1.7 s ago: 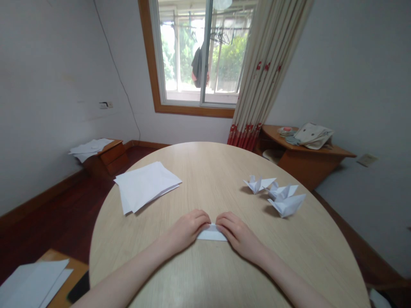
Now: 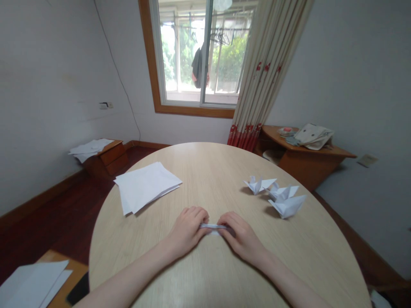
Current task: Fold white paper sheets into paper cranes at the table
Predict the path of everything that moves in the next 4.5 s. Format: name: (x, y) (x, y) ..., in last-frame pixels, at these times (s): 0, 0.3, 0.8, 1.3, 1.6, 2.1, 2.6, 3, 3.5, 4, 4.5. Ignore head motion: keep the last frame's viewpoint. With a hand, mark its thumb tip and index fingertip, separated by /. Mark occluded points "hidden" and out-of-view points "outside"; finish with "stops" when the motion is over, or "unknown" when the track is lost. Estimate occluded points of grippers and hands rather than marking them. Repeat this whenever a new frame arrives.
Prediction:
left hand: (211, 227)/(207, 225) (209, 227)/(209, 226) (213, 233)/(212, 233) (212, 232)/(214, 233) (212, 232)/(214, 232) (212, 228)/(214, 232) (209, 226)/(213, 231) (206, 231)/(214, 223) (206, 226)/(212, 225) (204, 226)/(210, 229) (206, 227)/(211, 218)
right hand: (221, 227)/(219, 231) (223, 227)/(219, 232) (217, 233)/(217, 237) (218, 233)/(214, 233) (217, 232)/(213, 233) (216, 230)/(214, 235) (217, 225)/(218, 235) (221, 225)/(216, 227) (222, 225)/(207, 218) (220, 226)/(208, 215) (216, 228)/(209, 212)

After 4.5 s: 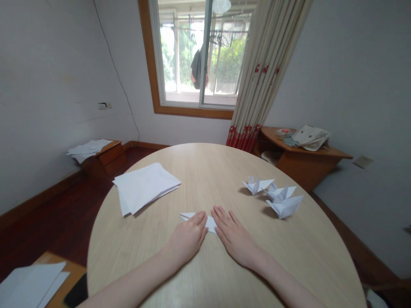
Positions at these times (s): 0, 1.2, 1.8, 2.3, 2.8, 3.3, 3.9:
white folded origami paper: (210, 224) (207, 230) (207, 237) (210, 237) (212, 236) stops
left hand: (205, 228)/(209, 219) (202, 221)/(195, 205) (201, 219)/(204, 208) (200, 224)/(208, 222) (204, 236)/(212, 226) (208, 236)/(213, 231) (208, 227)/(211, 218)
right hand: (214, 229)/(207, 213) (220, 245)/(205, 231) (217, 242)/(202, 240) (220, 240)/(205, 234) (220, 239)/(206, 225) (221, 234)/(210, 232) (220, 225)/(212, 219)

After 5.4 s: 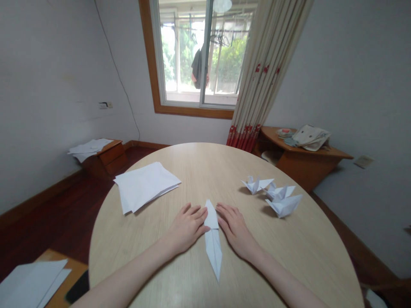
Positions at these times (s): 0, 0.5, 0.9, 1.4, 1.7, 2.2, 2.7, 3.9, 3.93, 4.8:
white folded origami paper: (213, 234) (214, 232) (214, 233) (215, 234) (217, 233) (217, 235) (216, 235) (214, 238) (214, 238) (212, 219)
left hand: (210, 226)/(211, 215) (210, 223)/(211, 213) (210, 226)/(212, 218) (212, 226)/(216, 223) (211, 224)/(217, 224) (211, 222)/(214, 231) (211, 227)/(208, 232) (205, 238)/(209, 228) (206, 238)/(209, 228) (210, 228)/(207, 226)
right hand: (219, 218)/(213, 211) (219, 218)/(220, 232) (218, 220)/(219, 228) (220, 218)/(214, 227) (218, 223)/(213, 225) (218, 225)/(215, 228) (217, 226)/(213, 228) (221, 230)/(212, 226) (221, 231)/(212, 226) (216, 227)/(215, 230)

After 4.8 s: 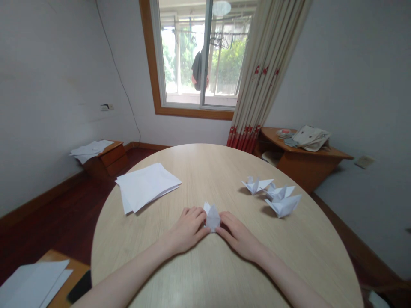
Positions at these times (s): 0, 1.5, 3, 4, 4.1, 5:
left hand: (210, 228)/(207, 226) (208, 228)/(211, 213) (213, 231)/(211, 210) (208, 219)/(206, 223) (210, 221)/(207, 226) (212, 227)/(208, 231)
right hand: (216, 227)/(215, 229) (214, 226)/(205, 215) (216, 219)/(221, 231) (218, 219)/(219, 226) (218, 220)/(217, 223) (219, 220)/(219, 227)

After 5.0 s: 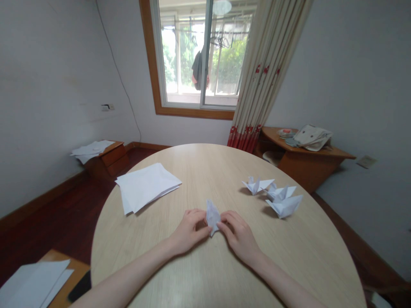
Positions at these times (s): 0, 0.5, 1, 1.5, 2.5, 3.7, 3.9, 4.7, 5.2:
white folded origami paper: (213, 217) (213, 215) (212, 213) (213, 213) (212, 223) (213, 225) (213, 225) (215, 228) (218, 229)
left hand: (212, 228)/(209, 231) (215, 226)/(209, 230) (210, 221)/(209, 224) (209, 220)/(209, 215) (208, 218)/(208, 225) (209, 222)/(215, 225) (208, 219)/(215, 223) (212, 225)/(216, 227) (215, 229)/(217, 232)
right hand: (219, 221)/(219, 228) (218, 223)/(215, 230) (216, 226)/(211, 224) (214, 230)/(213, 227) (216, 227)/(218, 235) (212, 233)/(213, 235) (215, 229)/(214, 235) (217, 234)/(216, 240) (216, 226)/(220, 235)

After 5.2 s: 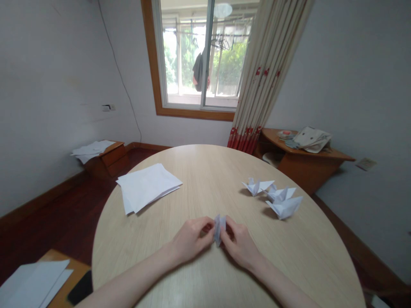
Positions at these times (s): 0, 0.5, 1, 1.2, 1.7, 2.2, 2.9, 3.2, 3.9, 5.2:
white folded origami paper: (219, 229) (219, 230) (217, 231) (217, 232) (215, 219) (215, 211) (215, 208) (213, 211) (217, 211) (215, 221)
left hand: (216, 229)/(218, 233) (215, 224)/(214, 230) (209, 227)/(206, 229) (206, 227)/(201, 228) (204, 208)/(202, 219) (197, 202)/(197, 211) (196, 201)/(194, 211) (197, 202)/(199, 212) (211, 216)/(213, 227) (203, 218)/(211, 211)
right hand: (217, 227)/(221, 236) (217, 227)/(220, 234) (223, 227)/(232, 236) (222, 223)/(232, 236) (225, 214)/(227, 222) (228, 208)/(232, 218) (232, 205)/(237, 217) (233, 205)/(233, 212) (225, 214)/(227, 214) (226, 216)/(226, 224)

